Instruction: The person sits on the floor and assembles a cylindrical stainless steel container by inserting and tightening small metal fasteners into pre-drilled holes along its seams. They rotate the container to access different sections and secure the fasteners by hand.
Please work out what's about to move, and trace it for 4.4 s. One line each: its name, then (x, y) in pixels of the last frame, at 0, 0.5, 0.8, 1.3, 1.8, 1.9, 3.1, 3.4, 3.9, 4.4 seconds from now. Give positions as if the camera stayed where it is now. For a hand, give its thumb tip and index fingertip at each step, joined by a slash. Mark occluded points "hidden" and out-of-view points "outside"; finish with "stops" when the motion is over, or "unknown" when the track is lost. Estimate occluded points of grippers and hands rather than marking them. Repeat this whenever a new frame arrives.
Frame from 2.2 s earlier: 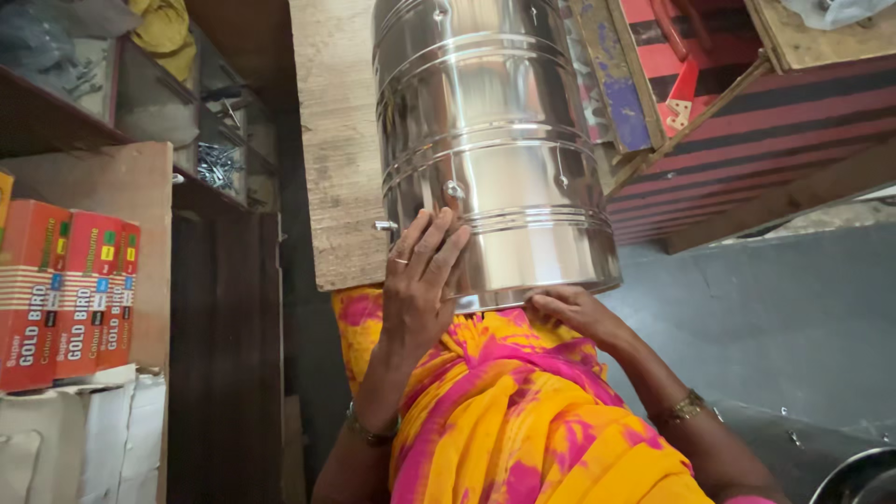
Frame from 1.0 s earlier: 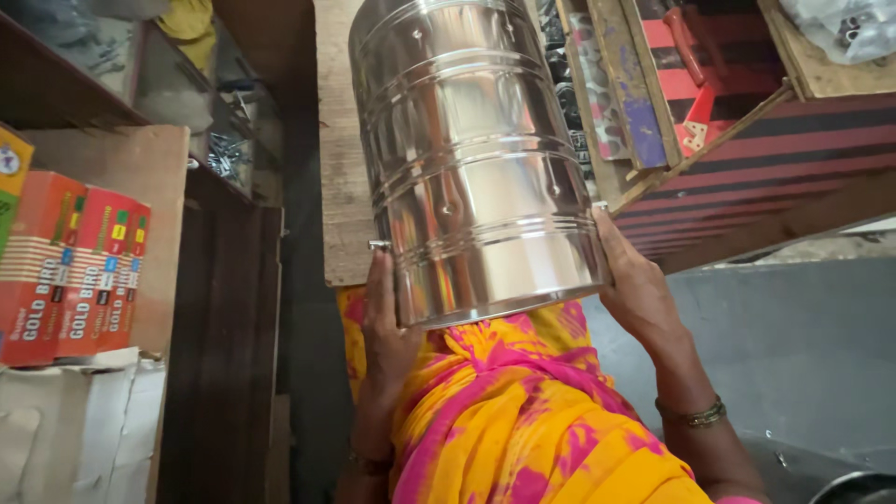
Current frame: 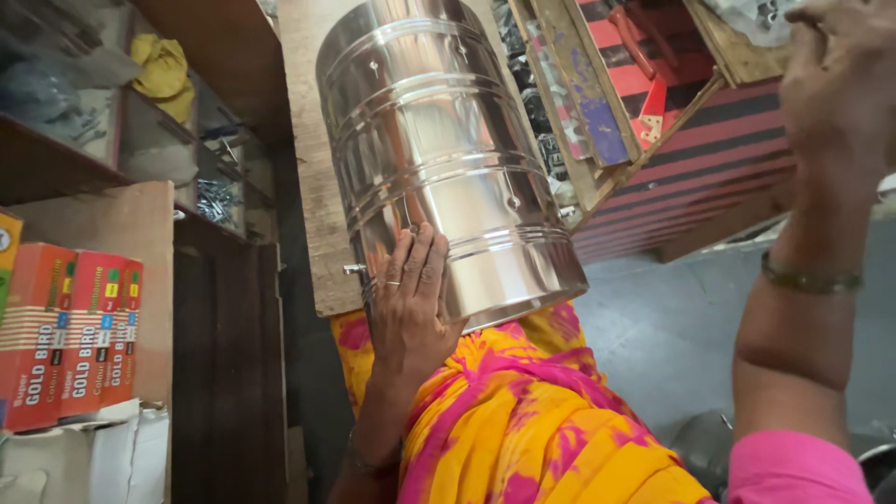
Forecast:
small metal peg fastener: hidden hidden hidden (785, 6) (797, 40) (788, 65) (453, 241) (462, 234) stops
left hand: (467, 310)/(441, 235) (470, 312)/(441, 238) (473, 310)/(442, 237) (471, 311)/(442, 238) (474, 313)/(444, 237) (488, 312)/(444, 237) (469, 249)/(459, 219) (457, 241)/(457, 224) stops
right hand: (804, 55)/(797, 37) (773, 39)/(778, 19) (777, 28)/(778, 12) (777, 41)/(783, 19) (813, 76)/(821, 63) (792, 91)/(803, 72) (467, 234)/(475, 232) (475, 231)/(479, 227) (482, 230)/(478, 208) (475, 228)/(466, 219)

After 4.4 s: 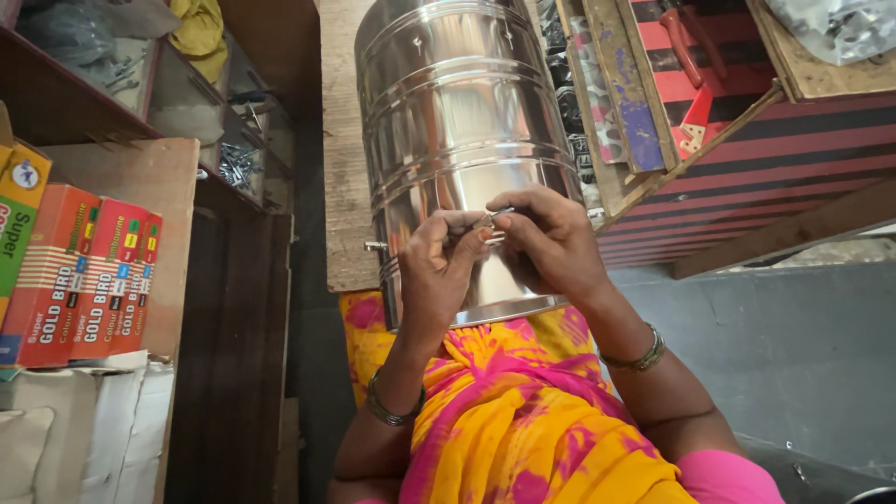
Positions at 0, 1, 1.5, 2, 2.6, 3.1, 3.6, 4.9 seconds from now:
small metal peg fastener: (489, 220) (491, 223) (493, 222) (487, 225) (485, 225) (482, 223) (481, 225) (433, 224)
small dark screw: hidden hidden hidden hidden hidden hidden (502, 219) (519, 198)
left hand: (484, 228)/(482, 217) (487, 233)/(483, 225) (485, 236)/(481, 227) (484, 235)/(477, 230) (481, 233)/(472, 228) (475, 230)/(469, 228) (475, 230)/(469, 228) (422, 236)/(418, 231)
right hand: (503, 218)/(493, 208) (506, 220)/(499, 209) (520, 217)/(511, 198) (511, 220)/(500, 209) (510, 215)/(503, 212) (509, 224)/(501, 210) (505, 221)/(497, 211) (522, 207)/(514, 191)

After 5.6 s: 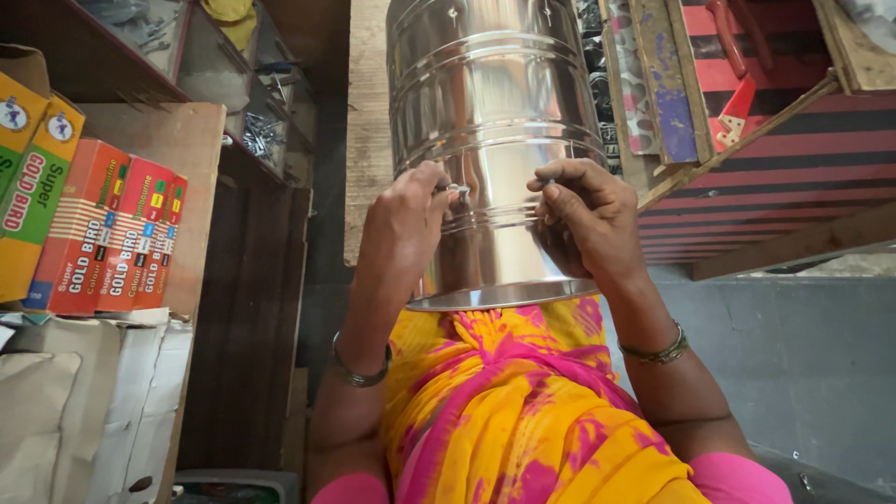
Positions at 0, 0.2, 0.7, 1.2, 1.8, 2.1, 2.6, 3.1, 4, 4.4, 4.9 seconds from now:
left hand: (453, 190)/(439, 179) (456, 186)/(441, 178) (468, 190)/(458, 180) (462, 182)/(452, 176) (471, 186)/(457, 178) (473, 184)/(459, 179) (470, 184)/(460, 177) stops
right hand: (550, 189)/(543, 173) (549, 191)/(542, 175) (552, 196)/(543, 184) (482, 276)/(478, 267) (536, 208)/(503, 204) (532, 211)/(496, 207) (533, 206)/(493, 203) (542, 202)/(496, 199) (547, 203)/(503, 198) stops

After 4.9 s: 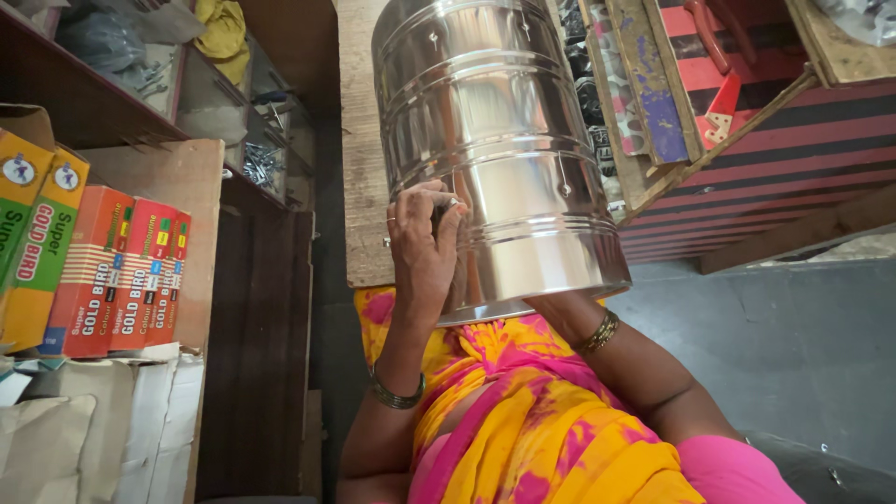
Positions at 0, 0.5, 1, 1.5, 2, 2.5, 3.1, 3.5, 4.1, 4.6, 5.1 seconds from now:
right hand: (543, 213)/(498, 215) (536, 209)/(497, 207) (533, 206)/(492, 203) (533, 206)/(491, 204) (532, 204)/(491, 202) (534, 203)/(493, 199) (534, 207)/(495, 203) (535, 207)/(496, 203) (531, 203)/(492, 200) stops

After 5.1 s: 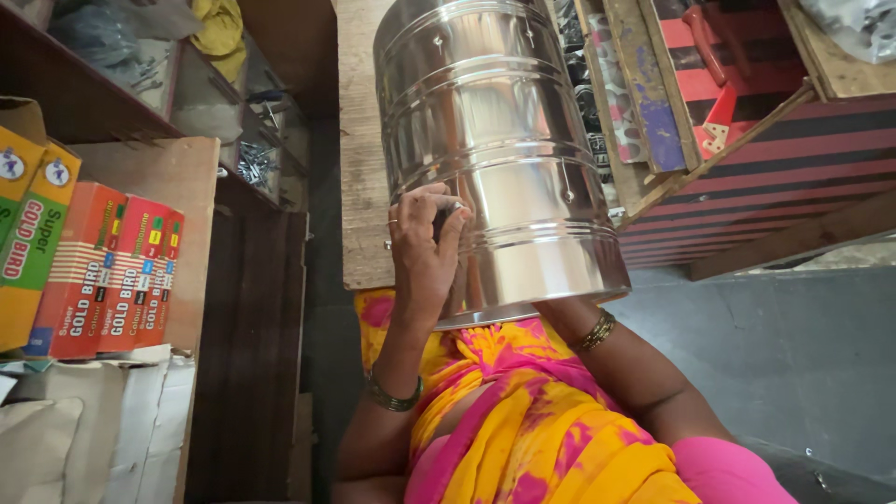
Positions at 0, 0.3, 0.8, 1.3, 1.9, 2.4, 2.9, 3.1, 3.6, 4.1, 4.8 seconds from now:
cylindrical stainless steel container: (491, 158) (488, 157) (489, 158) (487, 157) (486, 161) (482, 170) (486, 161) (487, 161) (475, 158) (470, 170) (467, 165)
left hand: (465, 212)/(457, 204) (464, 212)/(456, 203) (461, 208)/(452, 199) (457, 208)/(456, 202) (377, 278)/(370, 258) (389, 239)/(387, 240) (388, 265)/(375, 240) (460, 311)/(417, 262) (388, 313)/(373, 271) (417, 318)/(395, 286) (530, 303)/(468, 219)

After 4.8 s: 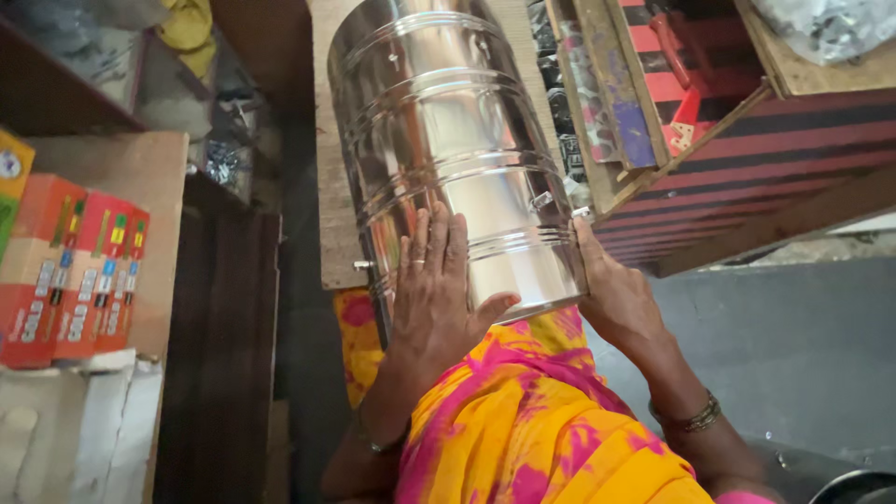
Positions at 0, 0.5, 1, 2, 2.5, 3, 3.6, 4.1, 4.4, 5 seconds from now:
cylindrical stainless steel container: (451, 161) (458, 161) (476, 164) stops
left hand: (518, 296)/(454, 212) (493, 311)/(463, 219) (498, 323)/(511, 230) (526, 328)/(520, 235) stops
right hand: (574, 279)/(586, 215) (599, 276)/(597, 212) (590, 313)/(600, 247) (858, 91)/(852, 68) (810, 37)/(810, 24) (807, 28)/(808, 16) (798, 34)/(801, 24) (804, 34)/(807, 28) (801, 33)/(806, 27) (789, 40)/(795, 25)

